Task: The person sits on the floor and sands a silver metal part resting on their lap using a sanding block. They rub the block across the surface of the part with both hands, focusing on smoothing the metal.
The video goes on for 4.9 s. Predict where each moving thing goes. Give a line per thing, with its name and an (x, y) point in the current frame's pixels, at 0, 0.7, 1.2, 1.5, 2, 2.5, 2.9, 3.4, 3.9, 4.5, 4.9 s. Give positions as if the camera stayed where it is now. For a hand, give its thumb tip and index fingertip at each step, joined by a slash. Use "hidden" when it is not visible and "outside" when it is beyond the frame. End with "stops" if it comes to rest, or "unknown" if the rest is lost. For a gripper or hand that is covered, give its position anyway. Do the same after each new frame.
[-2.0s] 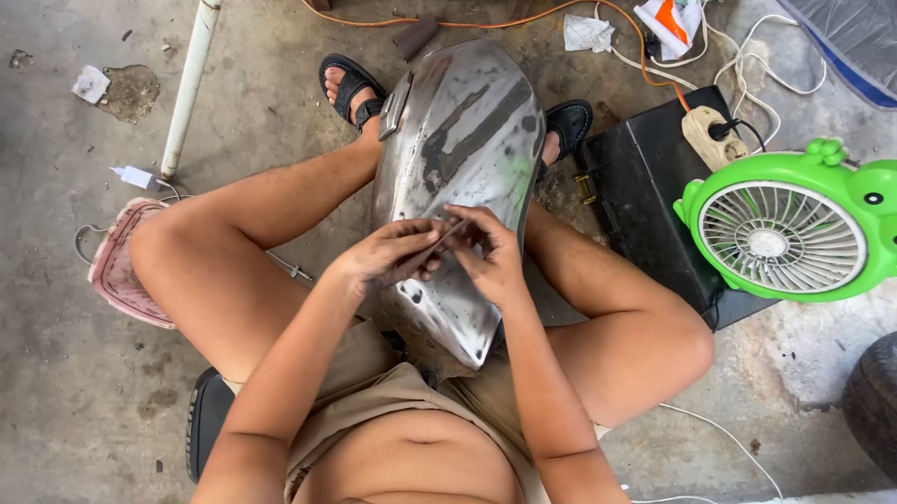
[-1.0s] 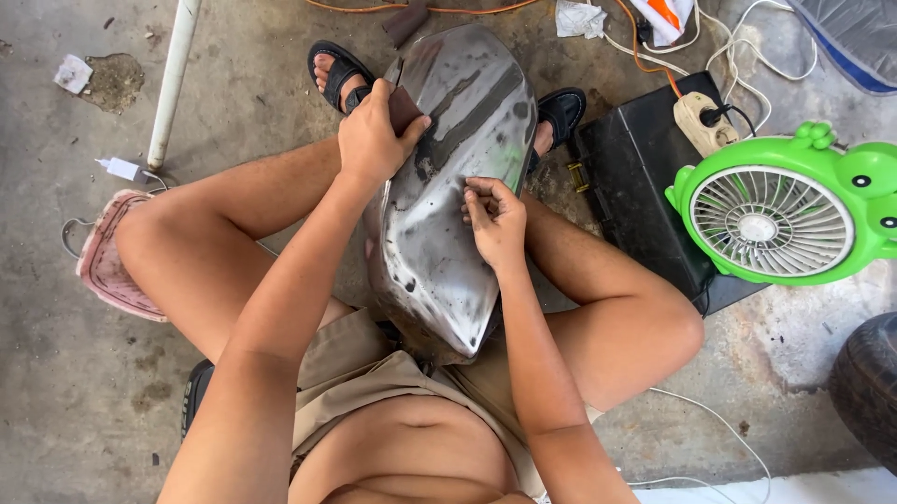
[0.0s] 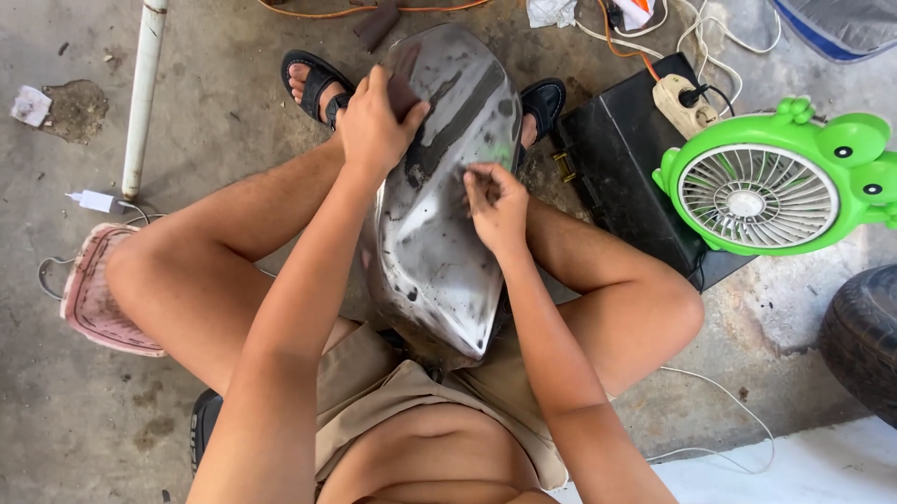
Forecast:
brown sanding block: (401, 97) (394, 99) (409, 85) (422, 81) (419, 86) (415, 94) (403, 103) (412, 90) (427, 80) (412, 91) (435, 74)
left hand: (423, 107)/(389, 78) (415, 109)/(385, 84) (430, 97)/(399, 74) (442, 95)/(414, 68) (440, 99)/(411, 79) (435, 104)/(407, 83) (422, 113)/(393, 89) (432, 100)/(403, 76) (444, 91)/(416, 60) (430, 102)/(401, 81) (450, 85)/(423, 59)
right hand: (465, 178)/(465, 173) (468, 77)/(494, 61) (467, 73)/(500, 68) (468, 85)/(503, 81) (470, 83)/(503, 82) (472, 82)/(504, 79) (471, 89)/(504, 80) (470, 89)/(505, 79) (474, 89)/(515, 76) (477, 88)/(508, 73) (476, 91)/(504, 73)

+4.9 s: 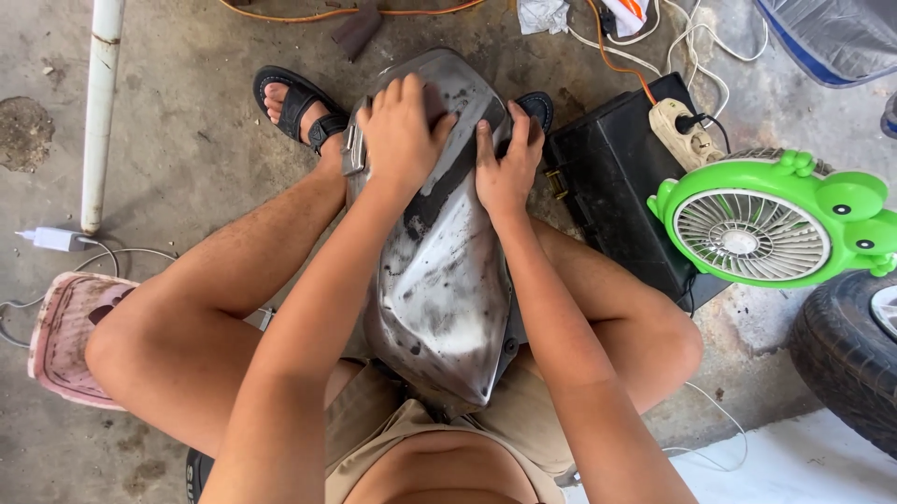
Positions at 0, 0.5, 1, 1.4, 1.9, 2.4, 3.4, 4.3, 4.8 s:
brown sanding block: (432, 106) (437, 99) (446, 84) (432, 102) (434, 96) (420, 118) (403, 130) (429, 102) (430, 89)
left hand: (448, 118)/(418, 91) (446, 113)/(424, 85) (455, 101)/(432, 76) (448, 114)/(418, 81) (450, 104)/(422, 76) (441, 125)/(410, 96) (427, 140)/(395, 112) (452, 115)/(414, 88) (455, 108)/(417, 71)

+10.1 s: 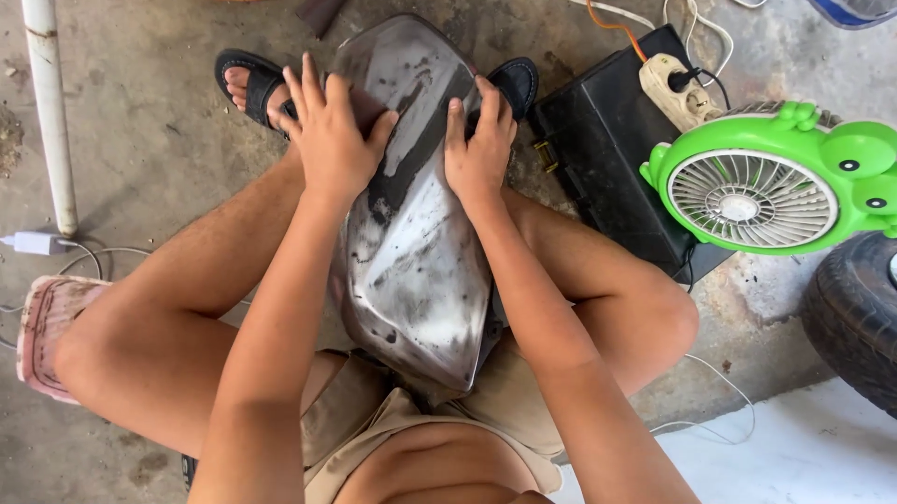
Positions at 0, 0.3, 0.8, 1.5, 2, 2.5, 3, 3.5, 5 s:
brown sanding block: (364, 111) (389, 69) (408, 62) (372, 90) (381, 84) (368, 88) (328, 171) (374, 91) (383, 81)
left hand: (392, 116)/(347, 90) (416, 78)/(371, 52) (432, 74)/(392, 47) (401, 98)/(356, 70) (414, 80)/(368, 52) (388, 109)/(338, 82) (357, 173)/(311, 153) (397, 102)/(356, 77) (409, 94)/(363, 59)

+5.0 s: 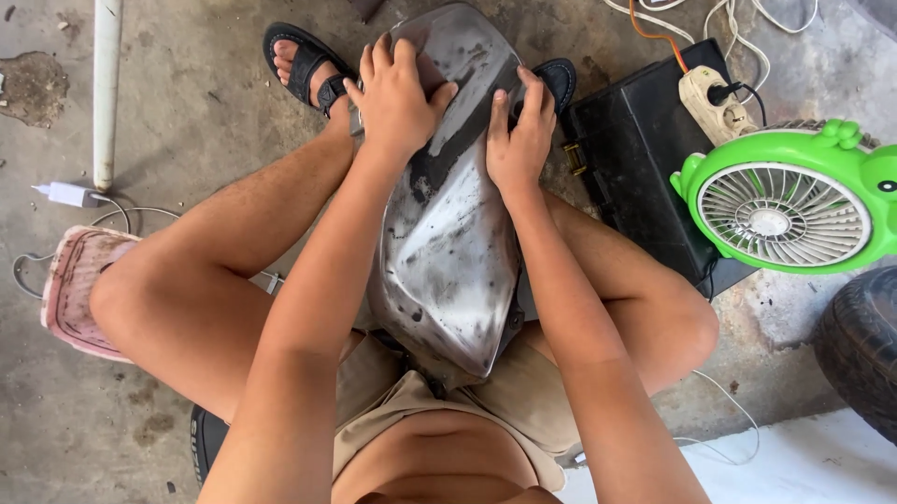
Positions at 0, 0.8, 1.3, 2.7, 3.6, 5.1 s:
brown sanding block: (426, 76) (429, 97) hidden hidden hidden hidden
left hand: (450, 91)/(410, 52) (451, 99)/(440, 94) (446, 219)/(422, 147) (481, 167)/(439, 94) (469, 205)/(439, 121) (464, 147)/(453, 88)

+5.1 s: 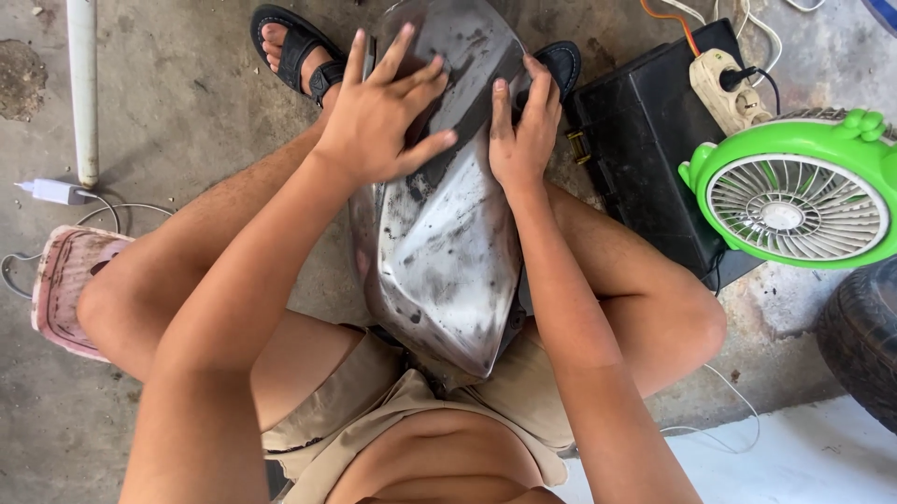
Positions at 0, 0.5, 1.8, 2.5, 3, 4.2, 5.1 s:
left hand: (453, 136)/(440, 72) (457, 143)/(441, 93) (426, 125)/(431, 114) (434, 110)/(438, 97) (438, 106)/(443, 95) (422, 129)/(429, 109) (433, 96)/(437, 89)
right hand: (497, 85)/(521, 61) (496, 87)/(523, 61) (492, 88)/(521, 62) (489, 88)/(519, 61) (490, 88)/(521, 62) (484, 95)/(519, 66) (482, 97)/(521, 67)

